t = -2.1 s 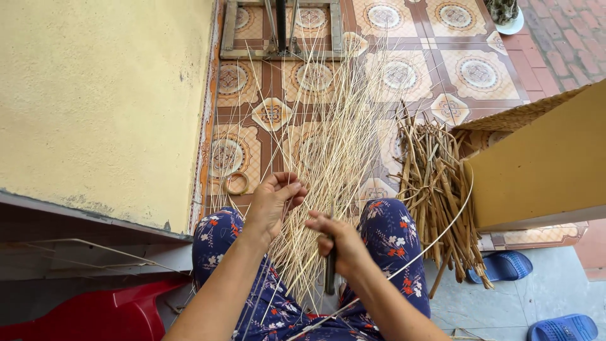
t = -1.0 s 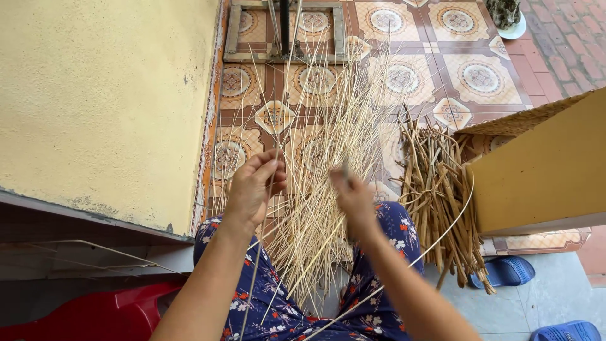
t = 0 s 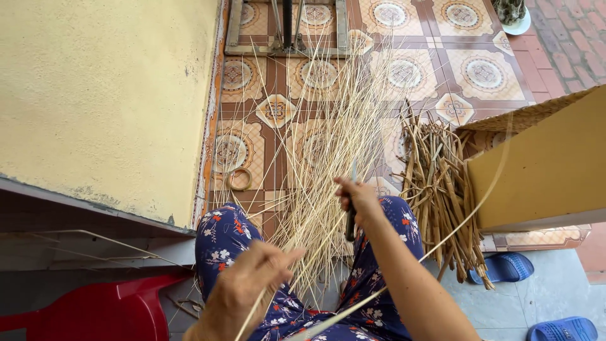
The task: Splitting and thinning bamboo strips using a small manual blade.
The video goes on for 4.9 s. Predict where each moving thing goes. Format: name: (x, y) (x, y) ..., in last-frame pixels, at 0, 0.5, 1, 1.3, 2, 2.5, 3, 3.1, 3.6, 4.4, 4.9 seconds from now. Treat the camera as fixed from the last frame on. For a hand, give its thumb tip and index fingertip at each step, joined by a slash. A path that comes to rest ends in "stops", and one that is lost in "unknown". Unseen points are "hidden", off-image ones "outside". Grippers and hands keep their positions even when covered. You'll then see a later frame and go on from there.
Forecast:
small knife with dark handle: (352, 201) (344, 221) (350, 268) (365, 272) (356, 273) stops
long thin bamboo strip: (301, 248) (296, 236) (302, 215) (332, 236) (337, 237) (335, 233) (334, 232) (333, 232) (332, 231) (337, 231) (338, 233)
left hand: (296, 278)/(308, 261) (277, 238)/(287, 227) (285, 221)/(291, 200) (328, 234)/(326, 202) (333, 248)/(338, 225) (331, 245)/(337, 216) (327, 241)/(336, 218) (327, 242)/(336, 216) (327, 242)/(335, 215) (333, 243)/(340, 211) (331, 240)/(337, 224)
right hand: (341, 180)/(336, 184) (332, 214)/(324, 217) (336, 267)/(329, 247) (358, 266)/(349, 233) (356, 262)/(339, 226) (354, 260)/(341, 225) (356, 257)/(341, 225) (356, 258)/(341, 226) (355, 257)/(342, 224) (348, 254)/(343, 224) (353, 252)/(341, 225)

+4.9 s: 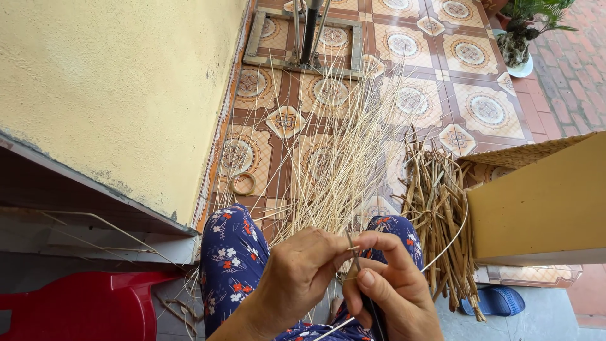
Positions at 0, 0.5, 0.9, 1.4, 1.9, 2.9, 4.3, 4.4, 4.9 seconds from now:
small knife with dark handle: (365, 287) (346, 273) (346, 287) (362, 277) (366, 265) (363, 263) (357, 267) (362, 264) (355, 261)
long thin bamboo strip: (354, 248) (336, 245) (339, 254) (353, 249) (354, 249) (351, 248) (347, 250) (350, 248) (342, 249)
left hand: (348, 254)/(356, 239) (300, 235)/(315, 268) (321, 273)/(317, 292) (307, 308)/(300, 325) outside (290, 323)/(284, 329) (320, 283)/(317, 291) (310, 297)/(307, 303) (282, 303)/(289, 301)
right hand: (366, 268)/(355, 240) (336, 273)/(337, 247) (336, 279)/(333, 246) (351, 262)/(349, 239) (356, 258)/(356, 237) (354, 257)/(352, 240) (345, 261)/(343, 244) (349, 258)/(348, 244) (344, 254)/(341, 241)

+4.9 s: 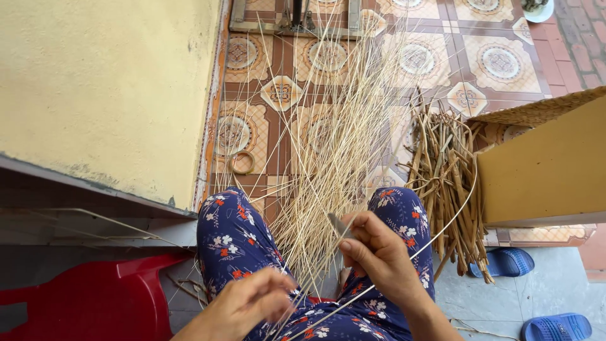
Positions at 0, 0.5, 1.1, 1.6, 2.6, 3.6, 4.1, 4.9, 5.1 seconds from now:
small knife with dark handle: (357, 246) (348, 252) (363, 234) (358, 238) (383, 222) (369, 223) (393, 210) (309, 277) (337, 241)
long thin bamboo strip: (343, 235) (336, 235) (348, 225) (343, 226) (367, 207) (355, 207) (374, 194) (291, 203) (314, 224)
left hand: (283, 294)/(291, 290) (319, 250)/(319, 260) (284, 305)/(281, 310) (280, 291)/(290, 283) (275, 308)/(270, 312) (309, 265)/(311, 275) (288, 286)/(290, 292) (306, 98)/(320, 104) (353, 91)/(361, 80)
right hand: (345, 241)/(341, 226) (333, 247)/(329, 234) (349, 231)/(346, 224) (345, 230)/(342, 221) (369, 212)/(366, 203) (357, 213)/(354, 206) (378, 197)/(373, 195) (287, 263)/(277, 241) (318, 220)/(313, 224)

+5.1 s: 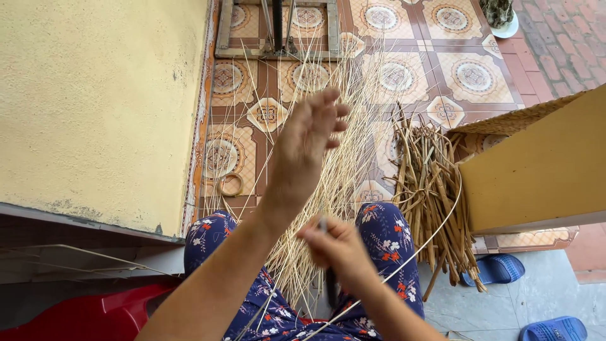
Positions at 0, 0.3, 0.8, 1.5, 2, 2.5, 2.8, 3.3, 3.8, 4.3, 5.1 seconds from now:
small knife with dark handle: (328, 252) (387, 188) (407, 210) (431, 234) (362, 266) (344, 282) (357, 262) (355, 277) (353, 286) (349, 283) (349, 276)
long thin bamboo strip: (305, 237) (380, 158) hidden hidden hidden hidden hidden hidden hidden hidden hidden
long curved bamboo strip: (418, 251) (418, 251) (418, 251) (351, 251) (298, 252) (321, 249) (316, 256) (310, 288) (321, 274) (318, 261) (325, 248)
left hand: (329, 111)/(338, 99) (317, 253)/(329, 242) (293, 221)/(304, 219) unknown
right hand: (308, 233)/(304, 237) (375, 154)/(369, 162) (401, 181)/(391, 174) (426, 200)/(423, 193) (352, 221)/(340, 214) (333, 280)/(326, 257) (335, 251)/(329, 248) (339, 255)/(323, 235) (355, 275)/(338, 239) (350, 270)/(337, 238) (350, 265)/(342, 237)

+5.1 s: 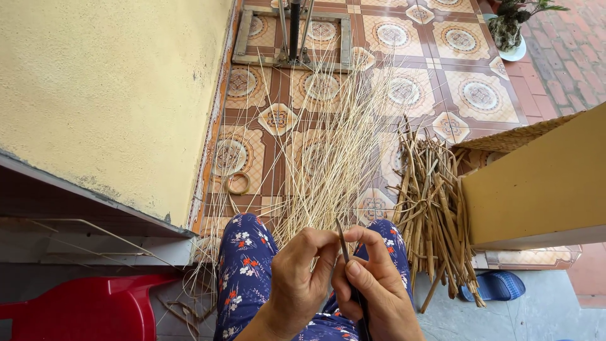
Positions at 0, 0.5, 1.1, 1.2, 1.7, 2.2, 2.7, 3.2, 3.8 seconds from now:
small knife with dark handle: (351, 275) (354, 271) (353, 269) (350, 266) (345, 266) (354, 254) (348, 251) (357, 239) (349, 239)
long curved bamboo strip: (338, 235) (340, 237) (344, 237) (341, 234) (330, 244) (346, 245) (337, 247) (342, 240) (338, 237)
left hand: (339, 244)/(335, 238) (340, 242)/(339, 233) (337, 241)/(335, 234) (337, 240)/(333, 235) (319, 249)/(320, 268) (319, 291)/(311, 304) (322, 266)/(331, 276) (314, 294)/(312, 304) (327, 260)/(336, 266)
right hand: (354, 264)/(347, 237) (357, 259)/(348, 233) (353, 256)/(346, 231) (351, 255)/(345, 233) (332, 266)/(339, 236) (348, 253)/(346, 233) (340, 250)/(341, 230) (352, 235)/(350, 219) (345, 235)/(343, 217)

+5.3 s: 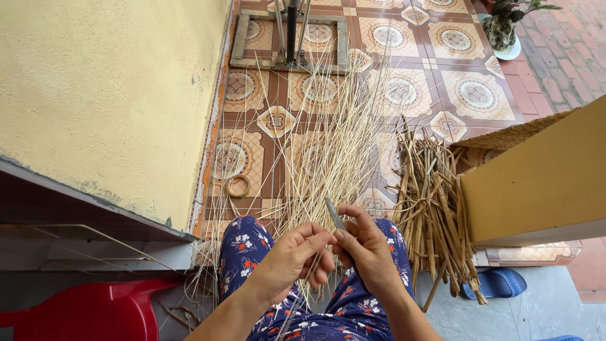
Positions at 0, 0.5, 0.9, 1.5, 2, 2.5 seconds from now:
small knife with dark handle: (346, 235) (353, 236) (350, 233) (344, 252) (350, 246) (348, 247)
left hand: (321, 233)/(331, 242) (315, 260)/(315, 267) (293, 278)/(299, 283) (322, 238)/(323, 242) (309, 274)/(307, 279) (319, 244)/(326, 248)

